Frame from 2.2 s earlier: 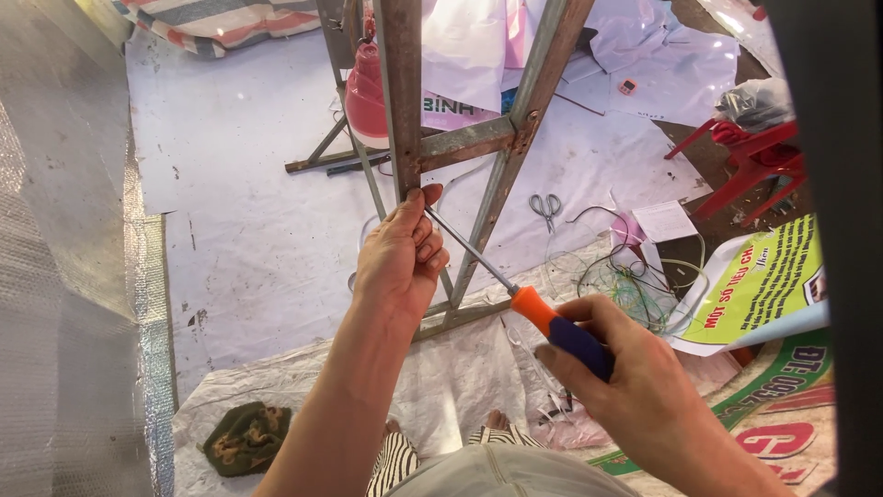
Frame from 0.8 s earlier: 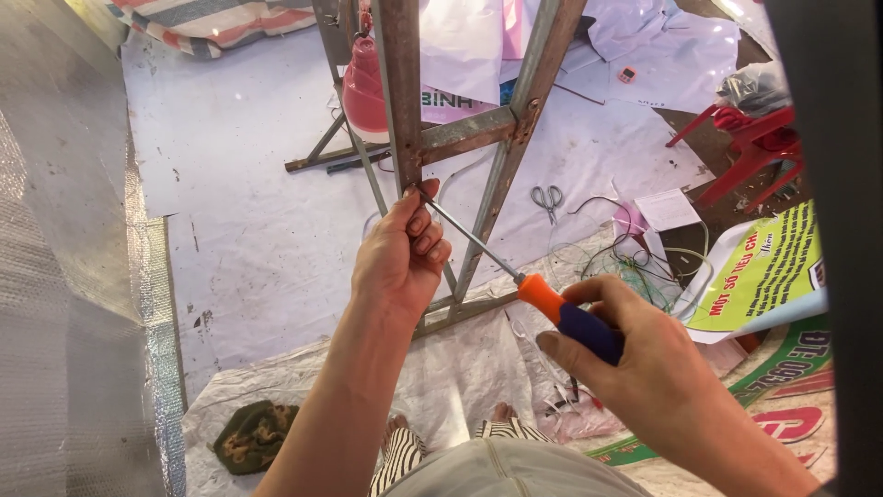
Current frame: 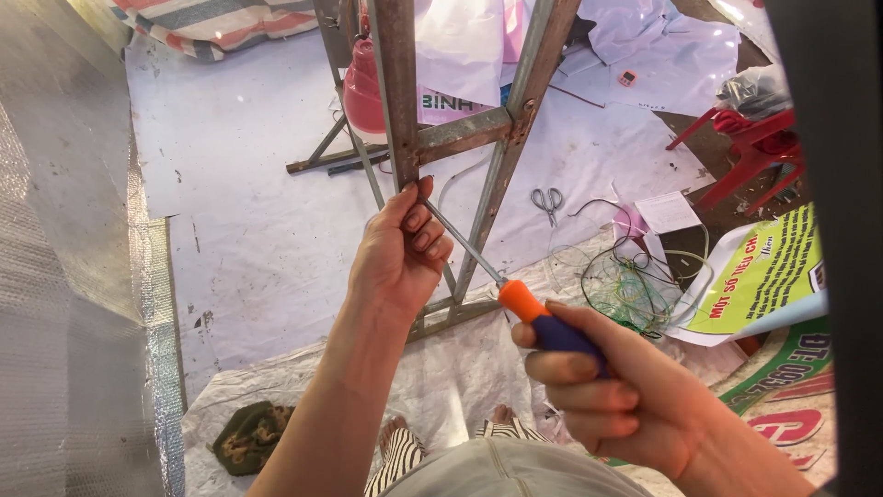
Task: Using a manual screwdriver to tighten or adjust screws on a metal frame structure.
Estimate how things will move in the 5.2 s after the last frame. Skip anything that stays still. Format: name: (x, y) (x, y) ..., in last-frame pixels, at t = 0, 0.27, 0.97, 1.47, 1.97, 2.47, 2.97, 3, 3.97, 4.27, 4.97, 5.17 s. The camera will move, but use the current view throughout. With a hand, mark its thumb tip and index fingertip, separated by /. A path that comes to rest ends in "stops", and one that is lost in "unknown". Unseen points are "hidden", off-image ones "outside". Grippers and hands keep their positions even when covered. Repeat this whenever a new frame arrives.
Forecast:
left hand: (407, 185)/(423, 183) (406, 189)/(421, 185) (408, 189)/(425, 188) (408, 190)/(420, 187) (403, 192)/(416, 192) (398, 190)/(408, 194) (401, 193)/(410, 195) (401, 193)/(410, 195) (396, 191)/(409, 194) (396, 191)/(409, 195) stops
right hand: (557, 307)/(538, 336) (563, 290)/(544, 363) (539, 328)/(535, 316) (534, 328)/(535, 325) (545, 328)/(541, 318) (538, 308)/(520, 306) (555, 293)/(519, 309) (549, 296)/(518, 317) (527, 324)/(525, 298) (556, 289)/(513, 300) (555, 287)/(517, 301) (552, 300)/(523, 324)

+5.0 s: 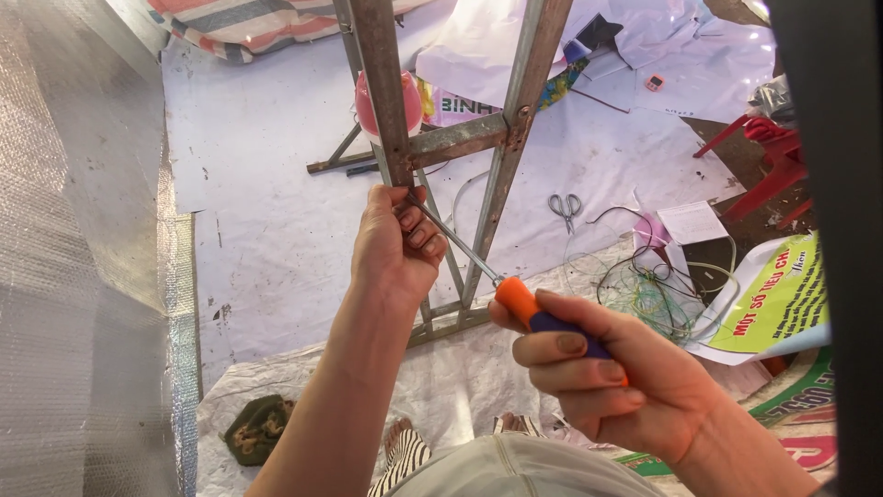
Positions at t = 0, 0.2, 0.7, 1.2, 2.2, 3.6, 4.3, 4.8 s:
screwdriver with orange and blue handle: (508, 289) (510, 294) (515, 291) (525, 287) (549, 269) (555, 273) (642, 239) (699, 181)
left hand: (398, 188)/(411, 191) (396, 189)/(407, 195) (392, 193)/(406, 198) (383, 203)/(400, 207) (404, 189)/(424, 197) (388, 179)/(417, 211) (389, 180)/(422, 203) (380, 169)/(413, 196)
right hand: (551, 292)/(511, 304) (551, 305)/(521, 327) (535, 326)/(520, 304) (565, 300)/(522, 300) (582, 259)/(546, 283) (573, 307)/(570, 296) (674, 252)/(657, 256) (734, 189)/(715, 199)

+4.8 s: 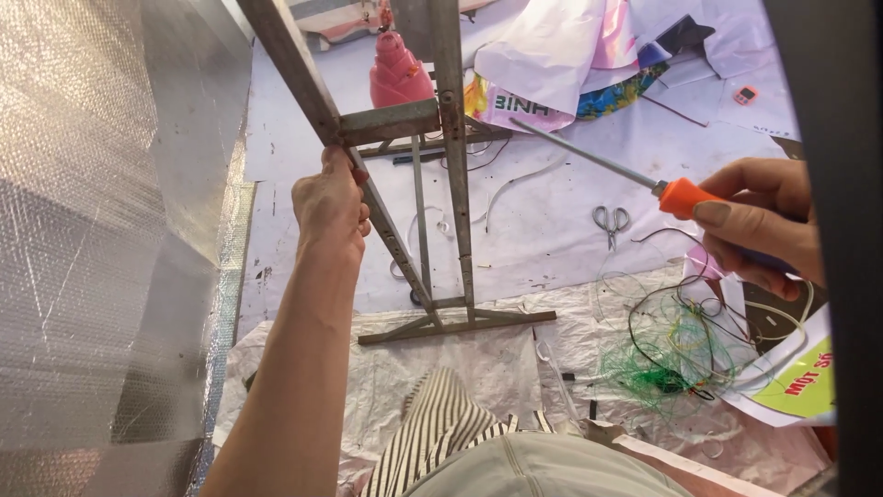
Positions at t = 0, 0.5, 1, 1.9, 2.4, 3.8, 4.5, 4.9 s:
screwdriver with orange and blue handle: (675, 196) (701, 211) (744, 205) (802, 162) (716, 145) (641, 150) (855, 51) (842, 76)
left hand: (333, 144)/(361, 173) (330, 150)/(360, 169) (327, 147)/(349, 166) (334, 167)/(346, 181) (329, 181)/(347, 190) (324, 196)/(350, 197) (318, 195)/(344, 196) (332, 190)/(354, 191)
right hand: (708, 209)/(694, 219) (730, 231)/(713, 240) (776, 220)/(755, 234) (830, 169)/(806, 191) (751, 147)/(719, 159) (671, 144)/(667, 186) (843, 82)/(786, 106) (851, 88)/(794, 118)

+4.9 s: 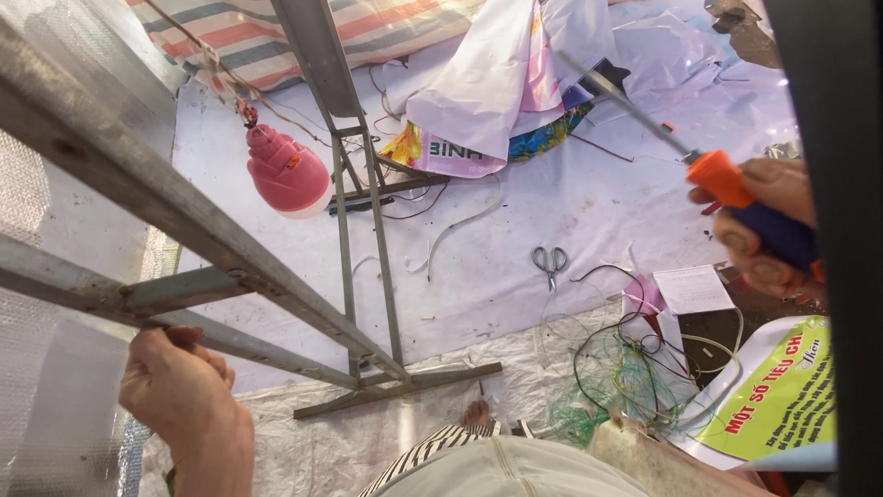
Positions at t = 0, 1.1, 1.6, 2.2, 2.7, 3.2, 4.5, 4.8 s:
screwdriver with orange and blue handle: (708, 168) (645, 280) (632, 287) (413, 417) (320, 419) (299, 441) (263, 451) (249, 455)
left hand: (166, 332)/(189, 334) (177, 308)/(189, 318) (176, 310)/(198, 325) (187, 309)/(216, 320) (185, 311)/(214, 321) (189, 308)/(216, 316) (177, 313)/(181, 288) (175, 314)/(185, 290)
right hand: (715, 186)/(670, 206) (663, 302)/(626, 308) (663, 303)/(633, 305) (439, 416)/(460, 470) (335, 436)/(332, 441) (316, 468)/(314, 463) (271, 474)/(270, 476) (260, 474)/(253, 481)

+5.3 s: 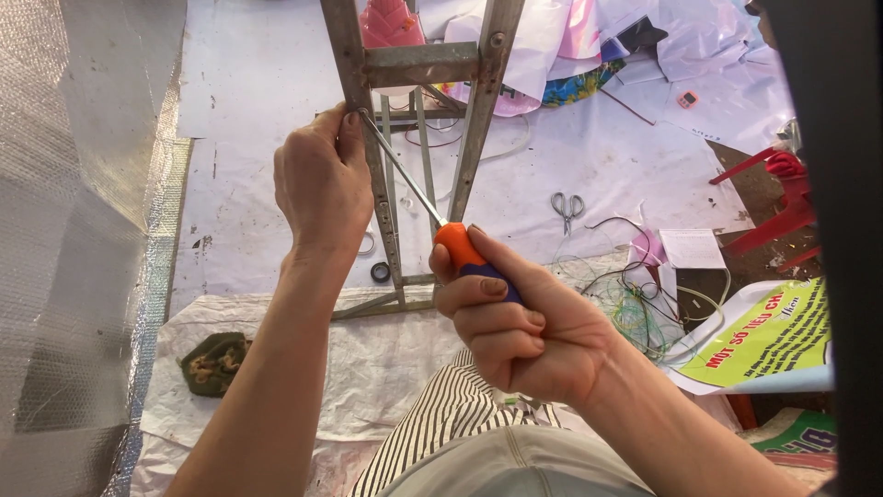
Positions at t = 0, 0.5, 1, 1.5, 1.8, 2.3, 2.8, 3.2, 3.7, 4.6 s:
screwdriver with orange and blue handle: (450, 236) (443, 243) (440, 242) (435, 242) (434, 240) (434, 229) (435, 222) (430, 227) (421, 227) (424, 256)
left hand: (350, 120)/(361, 112) (353, 121)/(364, 111) (350, 115)/(366, 116) (352, 116)/(365, 119) (354, 118)/(369, 119) (357, 117)/(370, 122) (365, 98)/(367, 113) (370, 102)/(368, 108) (375, 98)/(367, 108) (373, 122)/(389, 152)
right hand: (476, 229)/(454, 249) (457, 239)/(445, 270) (458, 231)/(453, 271) (446, 227)/(442, 275) (455, 216)/(434, 254) (451, 200)/(431, 238) (450, 196)/(431, 224) (450, 197)/(405, 225) (438, 200)/(415, 232) (405, 256)/(401, 296)

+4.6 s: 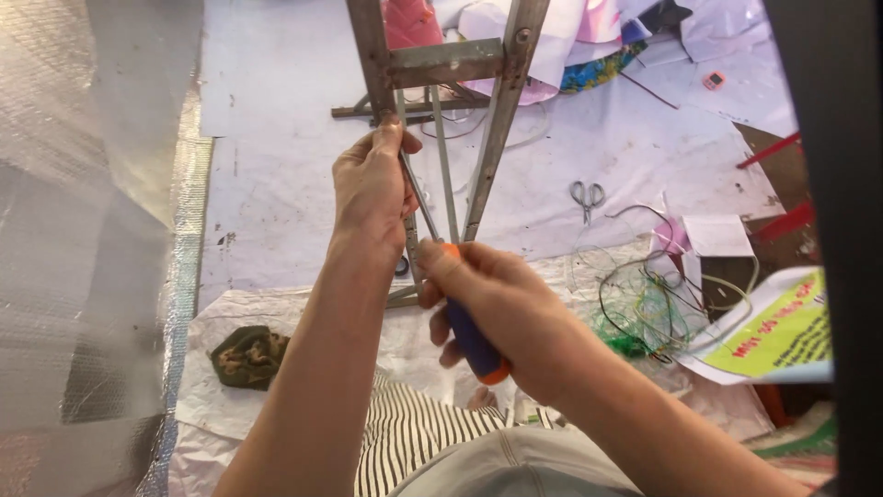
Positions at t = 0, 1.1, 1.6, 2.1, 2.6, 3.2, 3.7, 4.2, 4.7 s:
screwdriver with orange and blue handle: (447, 253) (441, 265) stops
left hand: (389, 119)/(407, 149) (378, 114)/(398, 125) (384, 116)/(402, 129) (383, 116)/(401, 129) (385, 117)/(408, 127) (384, 118)/(406, 129) (381, 118)/(399, 128) (386, 120)/(403, 130) (379, 118)/(394, 131)
right hand: (428, 253)/(426, 292) (450, 256)/(428, 289) (438, 261)/(432, 285) (447, 244)/(435, 281) (459, 226)/(436, 271) (444, 231)/(433, 269) (438, 232)/(429, 260) (448, 227)/(420, 262) (454, 231)/(425, 268)

